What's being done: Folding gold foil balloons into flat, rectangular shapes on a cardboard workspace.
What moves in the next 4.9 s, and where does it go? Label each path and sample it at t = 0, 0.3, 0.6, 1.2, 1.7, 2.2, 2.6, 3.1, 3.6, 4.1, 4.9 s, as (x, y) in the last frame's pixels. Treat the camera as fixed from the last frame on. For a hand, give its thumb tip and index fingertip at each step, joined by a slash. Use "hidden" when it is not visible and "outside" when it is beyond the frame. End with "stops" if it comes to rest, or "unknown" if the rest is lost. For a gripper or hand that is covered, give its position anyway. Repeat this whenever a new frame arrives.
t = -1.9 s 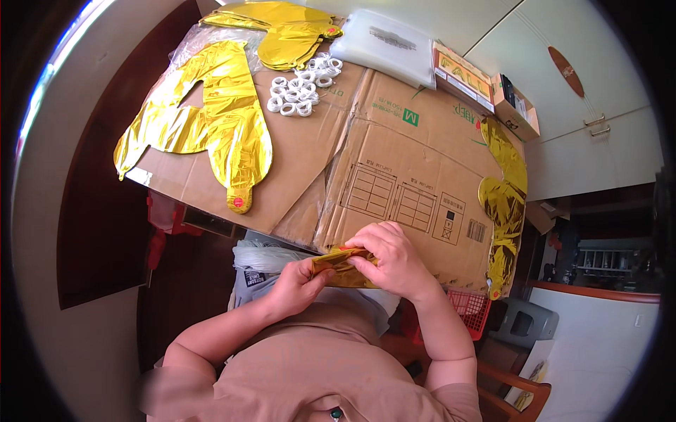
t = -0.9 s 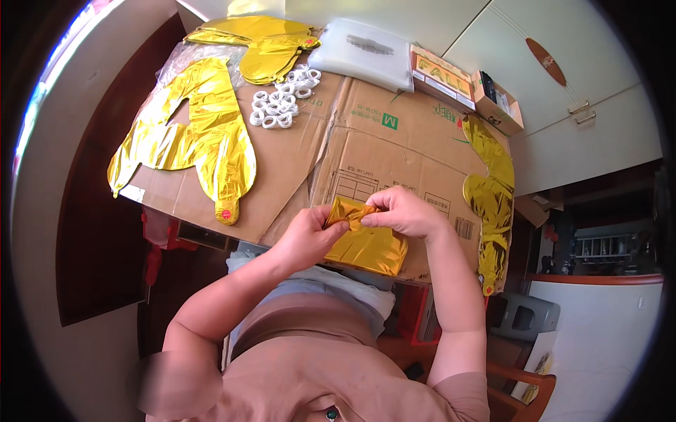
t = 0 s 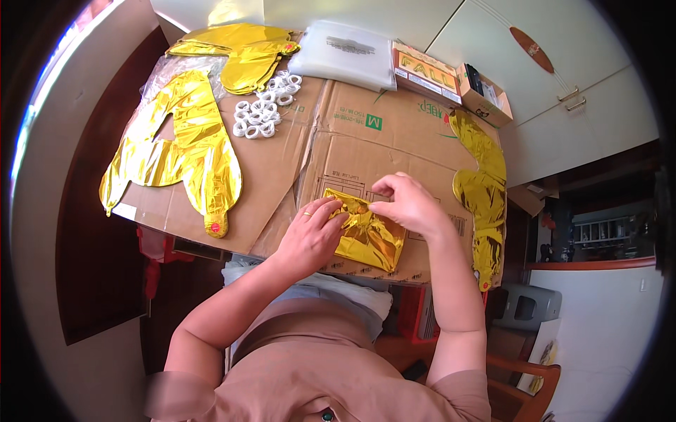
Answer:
folded gold foil balloon: (363, 232) (364, 230) (364, 230) (357, 227) (357, 230) (347, 219) (359, 229) (350, 230) stops
left hand: (340, 230)/(346, 214) (339, 231)/(345, 213) (340, 231)/(346, 213) (344, 233)/(363, 210) (345, 247)/(349, 199) (377, 253)/(384, 211) (348, 246)/(342, 196) (314, 249)/(306, 209) (311, 248)/(307, 209) (312, 244)/(306, 203) (308, 239)/(298, 197)
right hand: (373, 205)/(378, 188) (380, 219)/(382, 209) (381, 210)/(384, 203) (357, 232)/(379, 197) (364, 240)/(391, 202) (369, 242)/(396, 204) (369, 242)/(397, 205) (371, 250)/(389, 214) (359, 256)/(382, 214) (353, 264)/(371, 220) (360, 265)/(378, 221)

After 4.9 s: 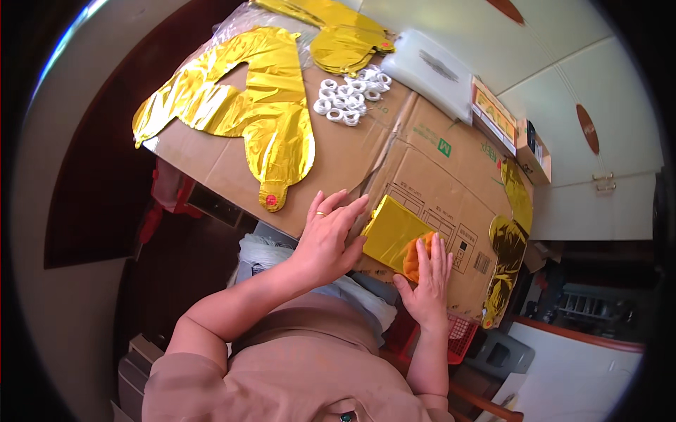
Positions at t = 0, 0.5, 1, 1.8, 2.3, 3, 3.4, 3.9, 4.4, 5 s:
folded gold foil balloon: (399, 236) (391, 233) (380, 234) (383, 278) (385, 296) (381, 295) stops
left hand: (358, 239)/(365, 195) (359, 266)/(375, 248) (352, 288)/(365, 277) (356, 295)/(356, 285) (351, 300)/(357, 280) (351, 299)/(356, 286) (354, 296)/(362, 281) (347, 293)/(360, 284) (348, 295)/(361, 282) (350, 287)/(359, 277)
right hand: (393, 276)/(422, 239) (393, 248)/(421, 216) unknown

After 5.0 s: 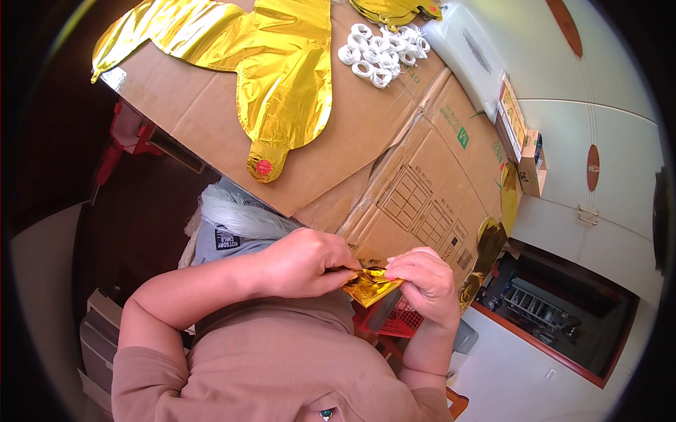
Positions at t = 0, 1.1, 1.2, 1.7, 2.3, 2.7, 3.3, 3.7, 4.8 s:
folded gold foil balloon: (371, 286) (403, 236) (409, 223) (408, 215) (403, 212) (401, 209) (408, 217) stops
left hand: (342, 278)/(353, 267) (370, 227)/(388, 195) (368, 221)/(390, 191) (360, 228)/(379, 210) (365, 234)/(384, 208) (388, 211)/(412, 171) (386, 211)/(412, 168) (388, 214)/(414, 168) (390, 216)/(414, 170)
right hand: (402, 277)/(392, 273) (413, 226)/(412, 220) (419, 211)/(419, 205) (423, 208)/(447, 184) (400, 219)/(432, 191) (400, 217)/(434, 192) (416, 190)/(423, 179) (412, 192)/(418, 183) (412, 170)/(409, 171)

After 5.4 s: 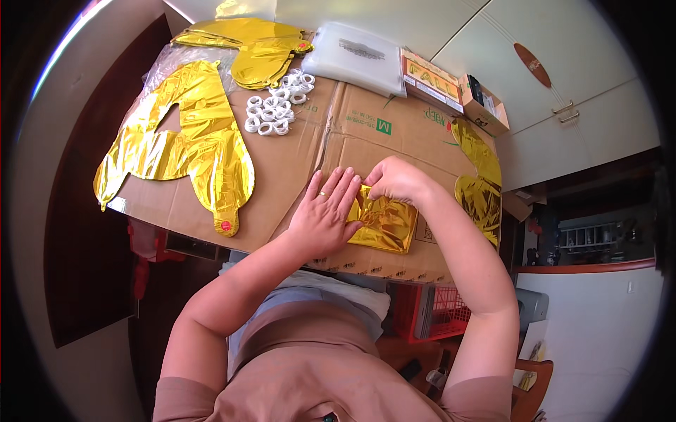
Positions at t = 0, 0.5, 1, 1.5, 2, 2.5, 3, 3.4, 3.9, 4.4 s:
folded gold foil balloon: (377, 220) (379, 220) (379, 220) (368, 220) (374, 218) (373, 218) (370, 219) (364, 216) (360, 211) (365, 215)
right hand: (370, 196)/(369, 187) (369, 200)/(378, 198) (368, 195)/(377, 197) (379, 198)/(385, 174) (389, 202)/(394, 187) (389, 206)/(390, 200) (397, 203)/(403, 184) (362, 225)/(389, 189) (362, 224)/(392, 190) (367, 223)/(396, 190)

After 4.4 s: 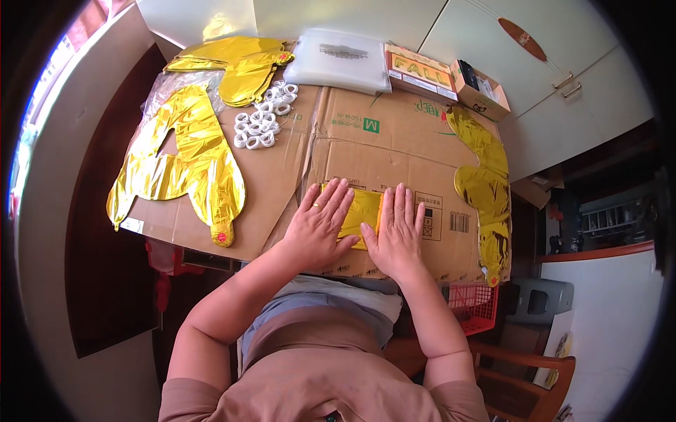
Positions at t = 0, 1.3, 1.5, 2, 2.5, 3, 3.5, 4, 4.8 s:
left hand: (355, 237)/(348, 190) (385, 239)/(386, 194) (362, 231)/(359, 188) (309, 215)/(296, 174) (312, 238)/(298, 200) (324, 247)/(309, 205) (343, 258)/(319, 209) (376, 262)/(357, 207) (359, 257)/(333, 208)
right hand: (365, 225)/(392, 189) (373, 230)/(385, 191) (373, 230)/(387, 190) (371, 231)/(387, 190) (358, 236)/(371, 199) (349, 236)/(365, 199) (342, 237)/(360, 198) (346, 238)/(360, 198) (362, 234)/(371, 198)

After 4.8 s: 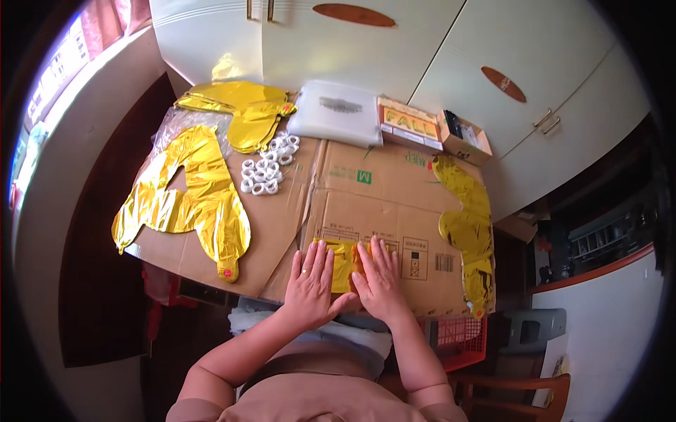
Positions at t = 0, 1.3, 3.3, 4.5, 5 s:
FALL printed insert card: (409, 122) (405, 119) (406, 117) (272, 306) (326, 260)
left hand: (351, 296)/(327, 252) (316, 289)/(317, 266) unknown
right hand: (354, 275)/(362, 243) (407, 147)/(407, 137) (412, 133)/(411, 127) (318, 308)/(316, 308) (362, 285)/(356, 283)

